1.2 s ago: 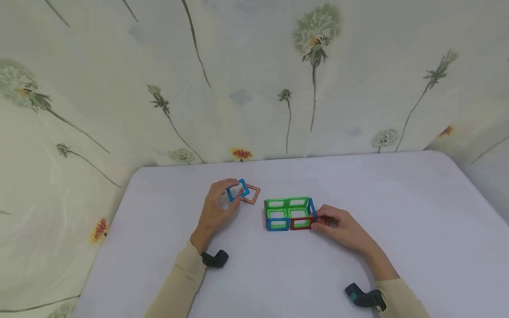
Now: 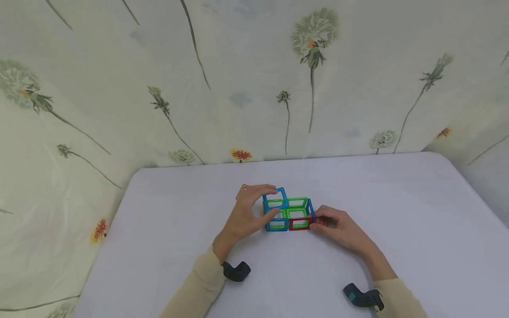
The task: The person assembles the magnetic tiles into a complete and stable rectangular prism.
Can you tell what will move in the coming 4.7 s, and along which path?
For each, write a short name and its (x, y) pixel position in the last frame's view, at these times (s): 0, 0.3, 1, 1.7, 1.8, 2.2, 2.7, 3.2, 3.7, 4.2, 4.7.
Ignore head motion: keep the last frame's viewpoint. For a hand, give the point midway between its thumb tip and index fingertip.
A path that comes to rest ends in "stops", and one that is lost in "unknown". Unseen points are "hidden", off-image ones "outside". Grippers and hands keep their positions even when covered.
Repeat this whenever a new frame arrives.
light blue square magnetic tile: (275, 200) (279, 200) (292, 204) (300, 206) stops
left hand: (286, 200) (291, 202) (303, 205) (311, 207) (312, 207) (312, 208) (313, 209) (313, 210) (312, 210) (282, 185) (264, 186)

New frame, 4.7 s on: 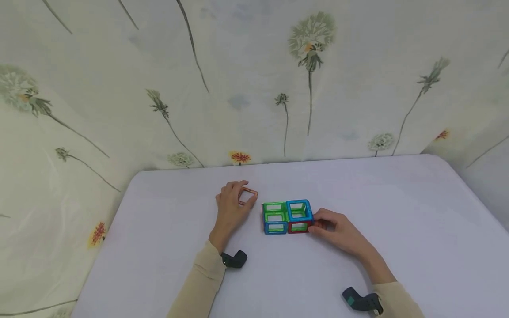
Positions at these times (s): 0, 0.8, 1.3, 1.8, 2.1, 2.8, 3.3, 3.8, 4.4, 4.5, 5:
orange square magnetic tile: (247, 197) (247, 197) (247, 197) (247, 196) (248, 195) (253, 194) (259, 197) (262, 198) (268, 204) (270, 206) (273, 208)
left hand: (262, 188) (261, 192) (260, 193) (262, 193) (262, 192) (267, 192) (271, 194) (273, 196) (279, 201) (281, 203) (284, 206)

